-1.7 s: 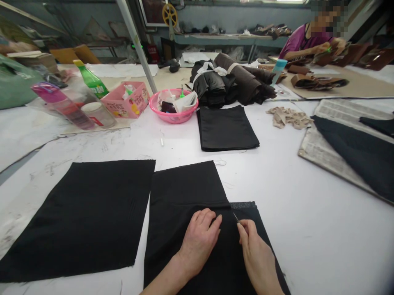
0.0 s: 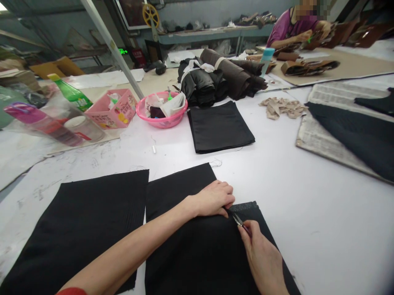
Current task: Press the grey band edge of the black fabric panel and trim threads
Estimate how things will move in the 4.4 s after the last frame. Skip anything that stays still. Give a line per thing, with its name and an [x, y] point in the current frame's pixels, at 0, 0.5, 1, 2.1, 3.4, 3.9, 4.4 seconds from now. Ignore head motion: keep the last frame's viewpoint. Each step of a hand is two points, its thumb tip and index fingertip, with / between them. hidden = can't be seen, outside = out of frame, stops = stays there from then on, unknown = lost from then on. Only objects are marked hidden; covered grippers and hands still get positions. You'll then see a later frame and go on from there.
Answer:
black fabric panel: [190, 227] [190, 227] [191, 230] [190, 232] [188, 238] [182, 227] [178, 215]
purple thread snips: [240, 223] [242, 224] [234, 220] [229, 217] [252, 210] [227, 212] [222, 196]
left hand: [230, 219]/[227, 207] [231, 217]/[228, 212] [231, 219]/[228, 214] [227, 219]/[227, 214] [226, 228]/[224, 224] [206, 225]/[210, 228] [205, 232]/[207, 237]
right hand: [240, 228]/[244, 230] [244, 230]/[244, 231] [239, 227]/[237, 228] [234, 224]/[231, 225] [256, 217]/[252, 219] [230, 218]/[228, 221] [209, 195]/[210, 194]

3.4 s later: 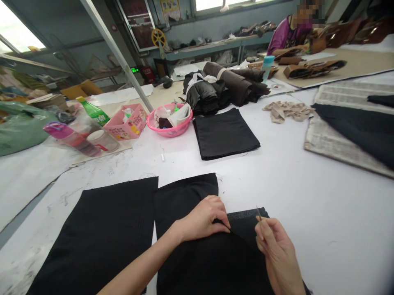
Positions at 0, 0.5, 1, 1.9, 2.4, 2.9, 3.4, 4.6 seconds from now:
black fabric panel: [196, 244] [189, 233] [184, 221] [182, 236] [181, 242] [181, 244] [181, 247] [185, 247]
purple thread snips: [259, 216] [233, 218] [227, 201] [214, 206] [209, 205] hidden hidden [217, 207]
left hand: [232, 233]/[230, 230] [212, 230]/[217, 233] [212, 237]/[214, 242] [195, 199]/[192, 190] [191, 200]/[193, 197] [192, 207]/[194, 203] [195, 211]/[197, 208] [196, 211]/[197, 208]
right hand: [262, 223]/[259, 226] [237, 224]/[235, 227] [215, 200]/[216, 200] [201, 207]/[204, 209] [213, 213]/[209, 209] [205, 214]/[204, 215] [204, 213]/[204, 218] [219, 213]/[217, 216]

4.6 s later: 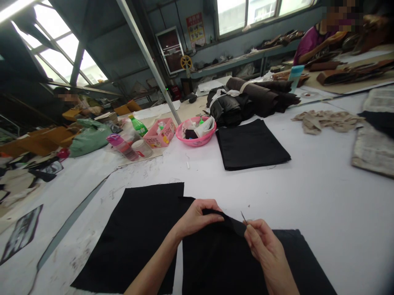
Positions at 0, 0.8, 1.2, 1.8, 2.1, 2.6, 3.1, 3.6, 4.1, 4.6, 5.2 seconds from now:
black fabric panel: [214, 254] [216, 257] [215, 258] [216, 260] [216, 260] [217, 260] [216, 259] [218, 258] [221, 246] [222, 249] [222, 249]
purple thread snips: [245, 220] [268, 223] [242, 224] [262, 217] [245, 225] [259, 221] [240, 217] [261, 209] [363, 244] outside outside
left hand: [225, 220]/[225, 218] [225, 220]/[227, 220] [224, 222]/[225, 222] [225, 223]/[225, 223] [225, 222]/[227, 222] [226, 221]/[227, 222] [227, 228]/[231, 228] [228, 225]/[230, 225] [227, 198]/[226, 200] [224, 187]/[222, 176] outside
right hand: [248, 226]/[245, 229] [252, 223]/[253, 211] [233, 224]/[231, 227] [249, 214]/[247, 214] [232, 231]/[229, 218] [247, 220]/[244, 221] [230, 218]/[226, 211] [250, 207]/[247, 209] [334, 234]/[326, 234] outside outside

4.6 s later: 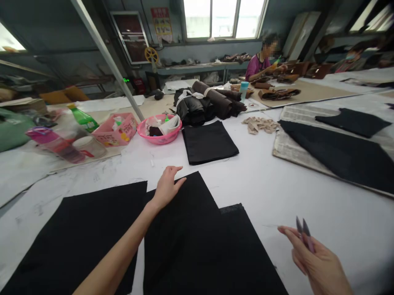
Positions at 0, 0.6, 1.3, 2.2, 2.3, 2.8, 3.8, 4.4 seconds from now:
purple thread snips: [305, 234] [242, 269] [238, 214] [248, 245] [244, 265] [238, 283] [237, 210] [248, 208]
left hand: [184, 177]/[183, 168] [234, 276]/[232, 276] [214, 268]/[212, 271] [215, 272]/[216, 275] [216, 279]/[218, 279] outside/[225, 293] [212, 275]/[213, 279] [213, 272]/[213, 276]
right hand: [284, 231]/[282, 228] [225, 271]/[220, 255] [235, 215]/[235, 216] [235, 248]/[236, 249] [230, 270]/[232, 271] [223, 287]/[224, 287] [236, 213]/[238, 216] [242, 210]/[248, 215]

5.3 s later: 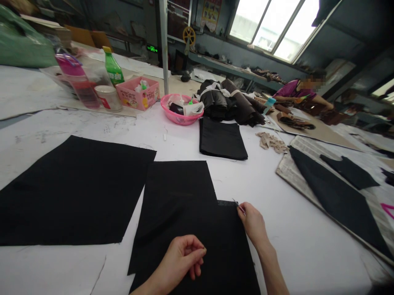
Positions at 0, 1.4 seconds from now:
purple thread snips: [239, 207] [201, 275]
left hand: [207, 248]/[204, 253] [197, 264]/[193, 273]
right hand: [238, 207]/[240, 212] [196, 274]/[194, 279]

